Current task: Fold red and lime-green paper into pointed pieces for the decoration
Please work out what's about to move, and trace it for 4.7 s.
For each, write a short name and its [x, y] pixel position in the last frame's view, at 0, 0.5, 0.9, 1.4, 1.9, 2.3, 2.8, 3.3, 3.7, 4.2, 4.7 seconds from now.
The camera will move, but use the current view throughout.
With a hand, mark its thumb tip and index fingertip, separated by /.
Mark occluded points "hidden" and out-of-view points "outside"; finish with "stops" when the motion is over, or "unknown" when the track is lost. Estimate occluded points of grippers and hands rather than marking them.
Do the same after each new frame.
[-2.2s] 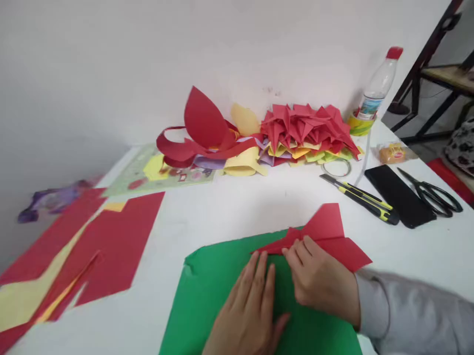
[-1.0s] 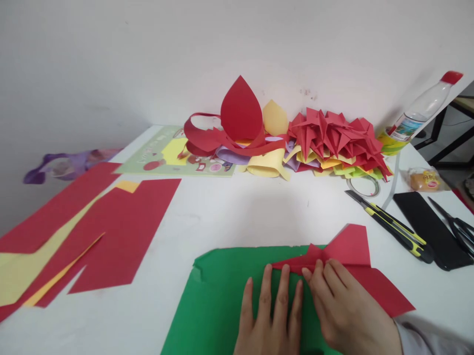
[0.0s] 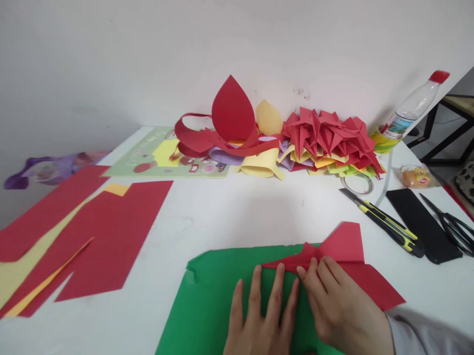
red folded paper plane: [333, 254] [335, 254] [334, 254] [335, 255] [328, 254] [327, 254] [326, 254] [322, 258] [321, 253] [323, 251] [324, 255]
left hand: [298, 331]/[295, 279] [301, 338]/[297, 281] [300, 343]/[296, 280] [305, 335]/[295, 273] [307, 323]/[297, 277] [312, 315]/[307, 267] [307, 303]/[307, 268] [309, 301]/[309, 268] [313, 305]/[312, 272] [313, 304]/[316, 268] [312, 304]/[317, 269]
right hand: [309, 296]/[298, 269] [305, 296]/[296, 270] [305, 298]/[296, 271] [312, 298]/[299, 271] [311, 291]/[302, 270] [310, 294]/[304, 267] [306, 290]/[310, 260] [322, 283]/[321, 256] [314, 284]/[316, 258] [318, 279]/[318, 259] [337, 275]/[328, 260]

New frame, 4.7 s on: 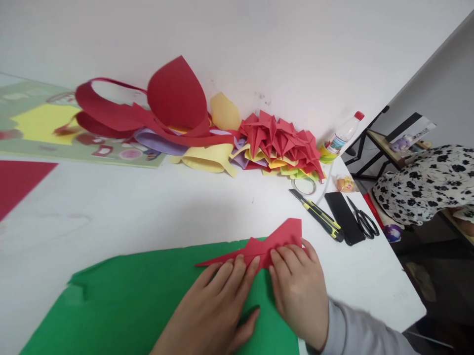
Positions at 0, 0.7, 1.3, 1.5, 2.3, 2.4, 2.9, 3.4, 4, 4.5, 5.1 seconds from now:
red folded paper plane: [267, 249] [267, 250] [267, 252] [270, 252] [261, 251] [263, 250] [266, 252] [266, 249] [269, 268] [268, 267] [270, 270]
left hand: [249, 298]/[259, 264] [248, 300]/[257, 267] [246, 300]/[259, 269] [249, 298]/[258, 268] [238, 302]/[218, 268] [235, 302]/[210, 269] [236, 263]/[229, 254] [250, 265]/[242, 249] [253, 270]/[253, 286] [253, 273]/[247, 292] [248, 271]/[237, 292]
right hand: [275, 265]/[270, 253] [270, 269]/[271, 250] [303, 258]/[298, 246] [313, 250]/[305, 237] [249, 282]/[252, 259] [250, 281]/[253, 260] [249, 279]/[254, 258] [259, 261]/[258, 262] [278, 260]/[277, 280] [273, 270]/[273, 286] [282, 260]/[282, 280]

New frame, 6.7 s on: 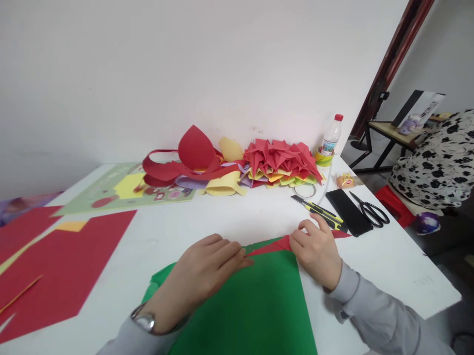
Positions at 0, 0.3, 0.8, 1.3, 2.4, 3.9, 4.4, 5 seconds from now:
red folded paper plane: [284, 244] [284, 244] [312, 254] [264, 244] [259, 246] stops
left hand: [247, 256]/[241, 262] [240, 256]/[233, 273] [259, 267]/[264, 274] [252, 261]/[243, 275] [257, 277]/[268, 269] [269, 290]/[281, 271] [272, 291]/[285, 268] [268, 287]/[284, 268]
right hand: [296, 233]/[297, 250] [295, 233]/[296, 251] [271, 262]/[271, 266] [283, 242]/[289, 218] [277, 283]/[270, 248] [287, 257]/[288, 259] [286, 256]/[291, 255] [292, 253]/[296, 253]

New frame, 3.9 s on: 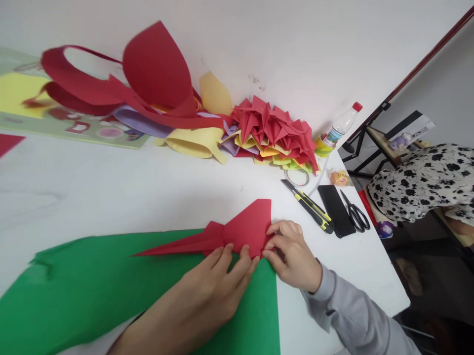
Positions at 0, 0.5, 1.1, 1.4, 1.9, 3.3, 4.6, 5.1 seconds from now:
left hand: [234, 286]/[253, 264] [237, 286]/[259, 262] [233, 283]/[258, 263] [234, 282]/[261, 260] [237, 283]/[262, 260] [251, 281]/[262, 257] stops
right hand: [265, 251]/[267, 254] [263, 250]/[270, 250] [271, 247]/[276, 248] [267, 246]/[277, 247] [272, 245]/[280, 246] [278, 237]/[279, 236] [266, 249]/[277, 236] [269, 248]/[277, 236]

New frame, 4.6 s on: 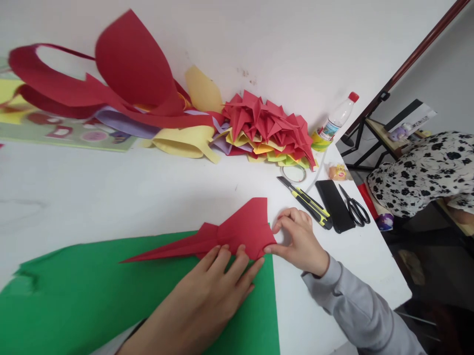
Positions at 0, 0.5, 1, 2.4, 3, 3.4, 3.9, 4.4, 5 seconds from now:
red folded paper plane: [224, 236] [224, 236] [224, 235] [226, 237] [233, 215] [248, 243] [241, 243] [238, 242] [234, 242]
left hand: [248, 282]/[261, 258] [250, 279]/[258, 258] [248, 281]/[257, 259] [200, 238]/[194, 233] [196, 228]/[194, 233] [235, 253]/[230, 262] [212, 267]/[224, 265] [220, 258]/[225, 276] [210, 252]/[207, 268]
right hand: [264, 248]/[275, 234] [267, 247]/[275, 234] [274, 242]/[274, 234] [258, 260]/[261, 252] [287, 233]/[302, 208] [249, 274]/[241, 253] [245, 264]/[236, 252] [240, 250]/[246, 259] [243, 247]/[243, 246]

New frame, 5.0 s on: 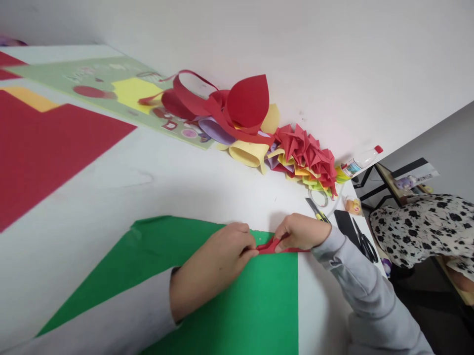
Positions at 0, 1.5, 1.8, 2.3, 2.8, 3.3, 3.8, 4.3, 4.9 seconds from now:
left hand: [255, 250]/[249, 264] [253, 249]/[243, 259] [254, 248]/[245, 258] [254, 249]/[244, 259] [248, 246]/[239, 259] [243, 247]/[235, 255] [243, 242]/[234, 247] [239, 243]/[227, 256] [236, 243]/[226, 255]
right hand: [276, 253]/[274, 253] [279, 259]/[282, 247] [291, 260]/[285, 248] [273, 254]/[277, 254] [268, 248]/[276, 252] stops

